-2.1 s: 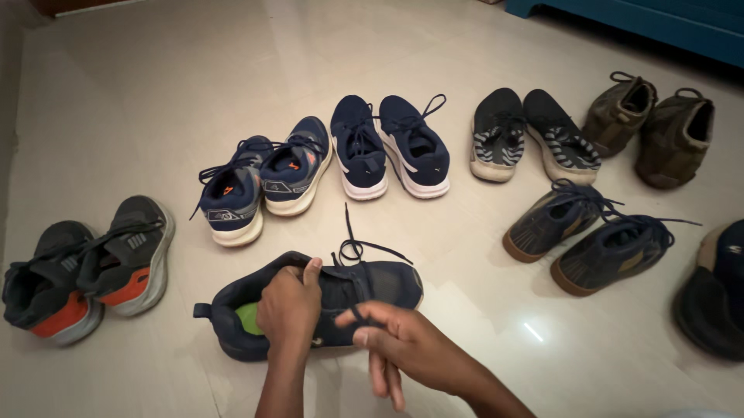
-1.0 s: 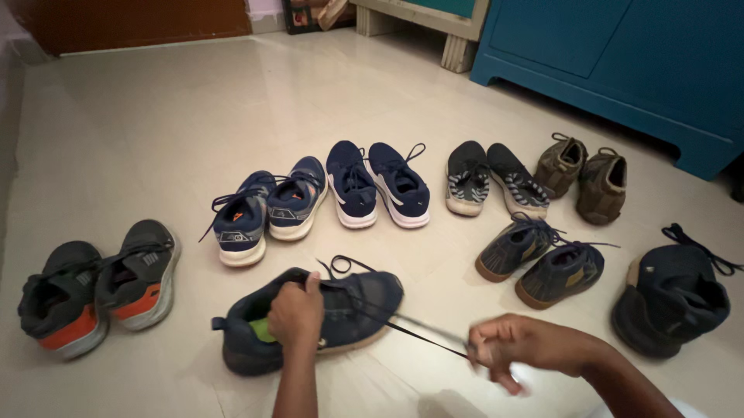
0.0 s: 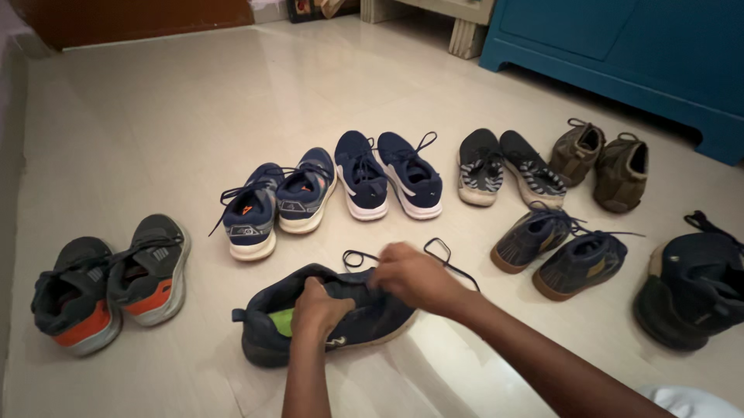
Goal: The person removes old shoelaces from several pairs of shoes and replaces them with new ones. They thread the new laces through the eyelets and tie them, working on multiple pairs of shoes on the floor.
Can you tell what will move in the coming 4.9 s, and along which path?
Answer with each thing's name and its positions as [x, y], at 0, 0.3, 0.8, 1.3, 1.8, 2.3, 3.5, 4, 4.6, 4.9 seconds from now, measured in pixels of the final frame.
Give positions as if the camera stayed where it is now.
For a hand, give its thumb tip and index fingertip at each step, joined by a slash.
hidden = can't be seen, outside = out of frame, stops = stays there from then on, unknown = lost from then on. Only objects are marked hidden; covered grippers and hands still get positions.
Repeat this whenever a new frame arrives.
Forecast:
dark navy sneaker with green insole: [331, 313] [338, 313] [353, 314] [370, 311] [374, 320] [368, 322] [356, 314] [356, 312] [363, 313] [354, 321]
black flat shoelace: [424, 255] [415, 260] [375, 247] [408, 222] [427, 240] [430, 255] [423, 301] [430, 320] [424, 248] [476, 211]
left hand: [353, 306]/[319, 285] [360, 312]/[329, 288] [371, 324]/[335, 286] [380, 324]/[348, 277] [391, 346]/[355, 285] [375, 290]/[345, 295] [350, 273]/[341, 294] [353, 271]/[341, 289] [359, 272]/[348, 284] [353, 277]/[344, 289]
right hand: [390, 288]/[379, 286] [369, 306]/[369, 304] [352, 177]/[379, 161] [411, 118]/[430, 71] [454, 117]/[449, 109] [435, 214]/[432, 186] [503, 375]/[517, 371] [438, 290]/[441, 286] [440, 216]/[455, 231] [613, 77]/[604, 94]

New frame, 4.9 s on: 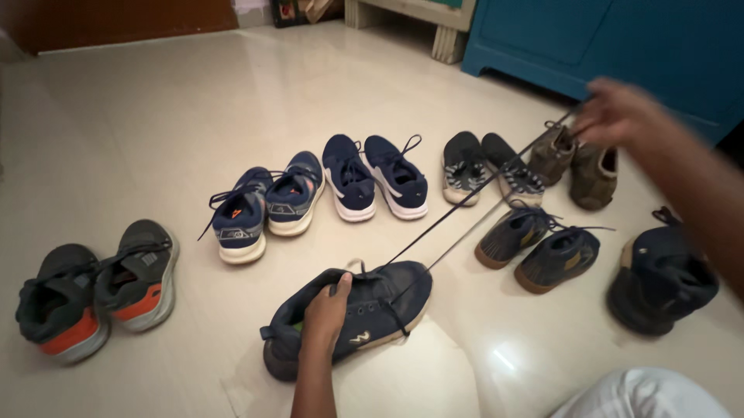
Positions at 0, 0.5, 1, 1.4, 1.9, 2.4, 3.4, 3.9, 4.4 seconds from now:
dark navy sneaker with green insole: [349, 316] [347, 315] [352, 315] [353, 314] [345, 309] [724, 293] [732, 370] [708, 366] [708, 366]
black flat shoelace: [465, 209] [433, 234] [402, 291] [480, 126] [676, 138] outside outside outside outside
navy ankle boot with brown sole: [558, 259] [558, 259] [558, 259] [558, 259] [558, 259] [558, 259] [558, 259] [558, 259] [488, 279]
navy round shoelace: [575, 231] [575, 231] [575, 231] [575, 231] [575, 231] [575, 231] [575, 231] [575, 231] [512, 250]
left hand: [347, 273]/[338, 285] [346, 274]/[333, 287] [347, 270]/[340, 289] [346, 273]/[342, 291] [389, 290]/[360, 280] outside outside outside [490, 293]/[475, 251]
right hand: [591, 84]/[583, 99] [460, 166]/[463, 166] [408, 274]/[402, 273] [509, 131]/[504, 133] [701, 85]/[700, 93] outside outside outside [577, 232]/[570, 209]

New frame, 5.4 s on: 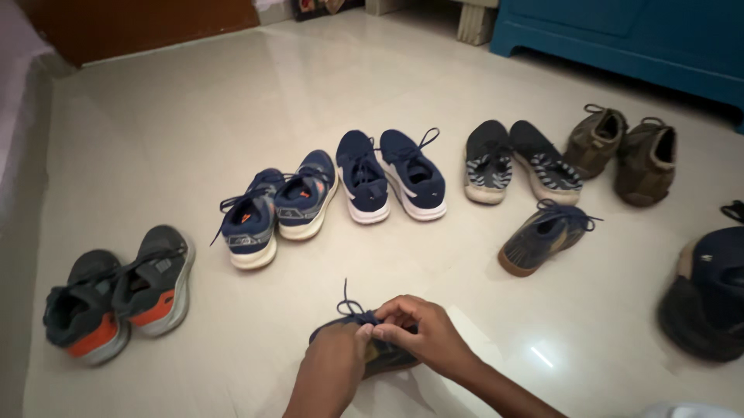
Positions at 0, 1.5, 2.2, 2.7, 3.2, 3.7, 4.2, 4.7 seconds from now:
navy ankle boot with brown sole: [372, 346] [384, 334] [386, 332] [400, 329] [416, 338] [398, 339] [380, 326] [380, 325]
navy round shoelace: [355, 310] [384, 292] [400, 296] [412, 286] [427, 290] [408, 305] [434, 315] [420, 322]
left hand: [366, 327]/[359, 339] [370, 352]/[367, 340] [376, 352]/[374, 340] [398, 370]/[379, 355] [414, 366]/[388, 350] [410, 367]/[383, 347] [387, 356]/[361, 335] [387, 359]/[370, 337]
right hand: [378, 330]/[380, 321] [414, 276]/[404, 286] [388, 321]/[400, 322] [456, 238]/[469, 266] [472, 257]/[504, 243] [396, 318]/[399, 325] [585, 245]/[561, 232] [379, 312]/[386, 316]

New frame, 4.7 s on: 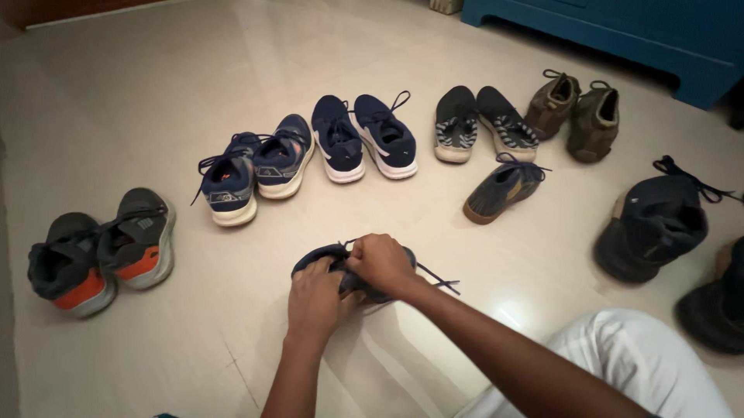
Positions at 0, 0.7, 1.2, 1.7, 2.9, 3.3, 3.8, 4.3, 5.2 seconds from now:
navy ankle boot with brown sole: [353, 274] [361, 271] [373, 279] [377, 276] [375, 272] [377, 269] [369, 268] [364, 266] [395, 277]
navy round shoelace: [389, 269] [382, 233] [392, 239] [383, 259] [387, 267] [390, 258] [396, 252] [382, 250] [417, 228]
left hand: [360, 297]/[345, 280] [363, 296]/[347, 279] [371, 298]/[357, 286] [376, 298]/[365, 283] [379, 302]/[369, 280] [379, 299]/[370, 278] [376, 299]/[366, 274] [371, 294]/[357, 275] [381, 304]/[375, 285]
right hand: [352, 261]/[359, 265] [431, 155]/[417, 170] [421, 200]/[419, 197] [391, 214]/[401, 214] [387, 247]/[390, 244] [401, 239]/[399, 233] [389, 249]/[393, 260] [428, 221]/[427, 234] [434, 206]/[432, 203]

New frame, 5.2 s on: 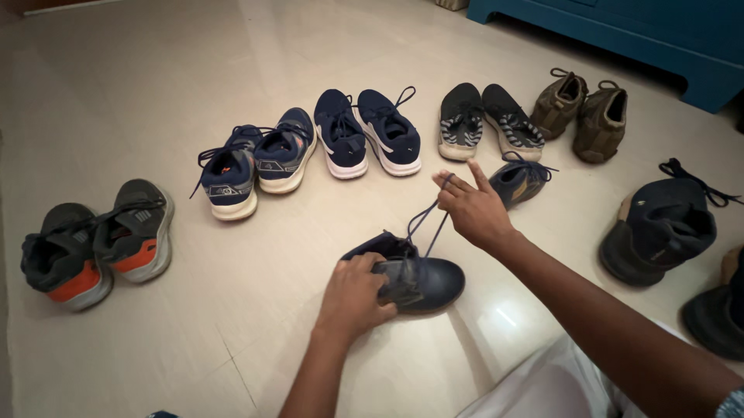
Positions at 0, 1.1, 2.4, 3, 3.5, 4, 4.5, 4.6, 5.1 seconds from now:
navy ankle boot with brown sole: [405, 279] [394, 267] [389, 264] [372, 271] [385, 277] [554, 251] [546, 258] [547, 261] [554, 246]
navy round shoelace: [425, 226] [424, 233] [416, 235] [598, 121] [548, 206] [671, 135] [606, 196] stops
navy ankle boot with brown sole: [515, 183] [515, 183] [515, 183] [515, 183] [515, 183] [515, 183] [515, 183] [515, 183] [530, 191]
left hand: [390, 307]/[384, 287] [400, 300]/[387, 280] [382, 294]/[375, 272] [366, 298]/[358, 274] [389, 301]/[381, 281] [564, 274]/[549, 267] [557, 289]/[540, 273] [559, 292]/[542, 273] [543, 202]/[533, 188]
right hand: [444, 204]/[441, 201] [423, 269]/[428, 267] [442, 217]/[442, 215] [650, 65]/[648, 64] [614, 141]/[606, 147] [695, 64]/[691, 61] [614, 182]/[611, 183] [610, 192]/[608, 192] [610, 182]/[610, 185]

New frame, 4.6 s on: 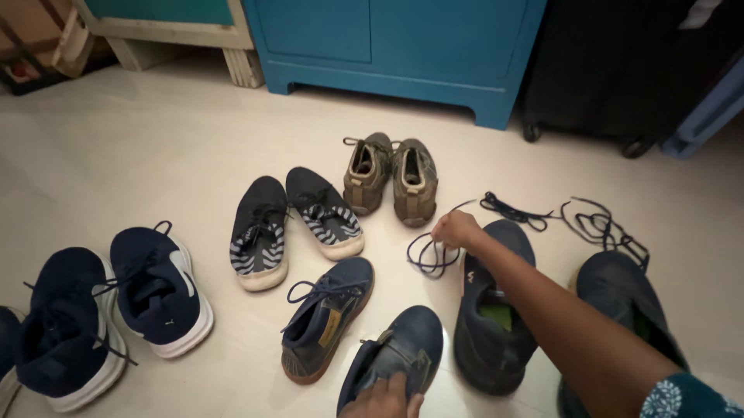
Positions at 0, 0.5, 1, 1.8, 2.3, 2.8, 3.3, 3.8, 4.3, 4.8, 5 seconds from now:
navy round shoelace: [432, 252] [434, 249] [430, 234] stops
navy ankle boot with brown sole: [328, 319] [334, 301] [292, 360] outside outside outside outside outside outside outside outside
navy round shoelace: [317, 291] [317, 291] [317, 291] outside outside outside outside outside outside outside outside
left hand: [418, 402]/[395, 380] [334, 333]/[319, 316] [229, 401]/[243, 373] outside outside outside outside outside outside outside outside
right hand: [436, 238]/[436, 237] [432, 229]/[435, 229] [367, 269]/[361, 263] outside outside/[144, 410] outside outside outside outside outside outside

